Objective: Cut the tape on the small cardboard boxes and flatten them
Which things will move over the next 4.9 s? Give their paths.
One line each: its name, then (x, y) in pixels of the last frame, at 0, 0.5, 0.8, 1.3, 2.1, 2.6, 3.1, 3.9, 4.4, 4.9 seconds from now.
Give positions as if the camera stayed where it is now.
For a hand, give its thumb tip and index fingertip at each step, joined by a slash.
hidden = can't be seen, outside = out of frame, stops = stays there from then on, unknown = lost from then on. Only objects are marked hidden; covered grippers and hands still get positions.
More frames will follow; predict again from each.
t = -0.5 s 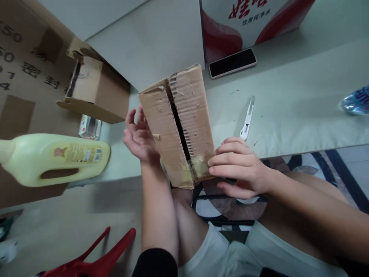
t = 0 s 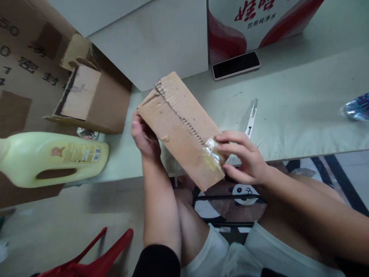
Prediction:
small taped cardboard box: (182, 129) (190, 145) (190, 146) (198, 142) (199, 145) (203, 137) (194, 136) stops
white utility knife: (251, 120) (251, 120) (251, 120) (251, 120) (251, 120) (251, 120) (251, 120) (249, 127) (287, 129) hidden
left hand: (130, 115)/(152, 110) (131, 137)/(144, 114) (157, 141)/(156, 117) (152, 143)/(152, 124) (160, 139)/(163, 129) (157, 133)/(161, 124) (205, 148)/(216, 141) (203, 149)/(216, 138) (202, 150)/(210, 131) (203, 148)/(214, 139)
right hand: (222, 167)/(215, 153) (240, 157)/(231, 135) (220, 206)/(220, 163) (219, 172)/(226, 137) (229, 179)/(221, 145) (216, 172)/(218, 150) (207, 182)/(207, 156) (243, 138)/(246, 131) (291, 147)/(293, 125) unknown

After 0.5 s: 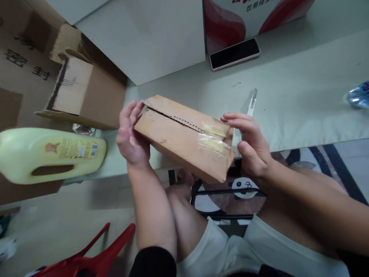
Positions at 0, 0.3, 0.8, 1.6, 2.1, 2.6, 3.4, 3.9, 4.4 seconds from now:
small taped cardboard box: (184, 136) (184, 137) (193, 133) (194, 136) (198, 128) (189, 127) (190, 129) stops
white utility knife: (252, 105) (252, 105) (252, 105) (252, 105) (252, 105) (252, 105) (248, 116) (288, 109) hidden
left hand: (121, 129)/(136, 105) (150, 133)/(149, 108) (146, 135)/(146, 116) (153, 131)/(157, 121) (151, 125)/(155, 116) (200, 139)/(212, 131) (198, 141)/(212, 128) (198, 141)/(205, 121) (199, 140)/(210, 130)
right hand: (237, 147)/(227, 124) (216, 197)/(215, 152) (216, 164)/(222, 126) (226, 171)/(216, 135) (213, 164)/(214, 141) (204, 175)/(202, 147) (241, 130)/(245, 122) (290, 133)/(293, 109) unknown

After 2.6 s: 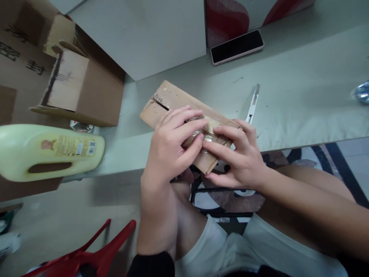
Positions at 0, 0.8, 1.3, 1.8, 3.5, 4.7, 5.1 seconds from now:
white utility knife: (253, 106) (249, 113) (294, 103) hidden (248, 159) hidden (275, 163)
left hand: (199, 136)/(212, 127) (197, 138)/(212, 125) (197, 138)/(205, 117) (198, 137)/(209, 127) stops
right hand: (203, 173)/(201, 145) (242, 127)/(246, 119) (296, 130)/(301, 102) unknown

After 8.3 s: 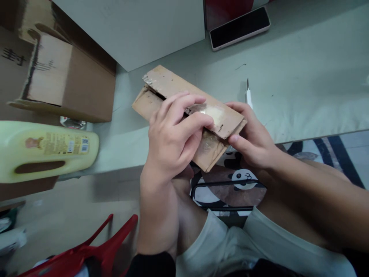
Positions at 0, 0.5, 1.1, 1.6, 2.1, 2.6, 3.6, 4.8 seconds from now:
small taped cardboard box: (190, 116) (190, 117) (190, 117) (191, 117) (191, 117) (191, 116) (188, 121) (171, 102)
left hand: (203, 126)/(212, 126) (206, 124)/(218, 117) (207, 128)/(223, 123) (212, 127)/(211, 126) (212, 127)/(207, 114) (212, 125)/(197, 109) (159, 107)/(168, 120) (118, 108)/(124, 125)
right hand: (226, 140)/(218, 109) (227, 139)/(217, 109) (227, 139)/(219, 110) (228, 140)/(219, 109) (227, 140)/(219, 110) (227, 139)/(218, 109) (230, 135)/(211, 117) (222, 130)/(222, 94)

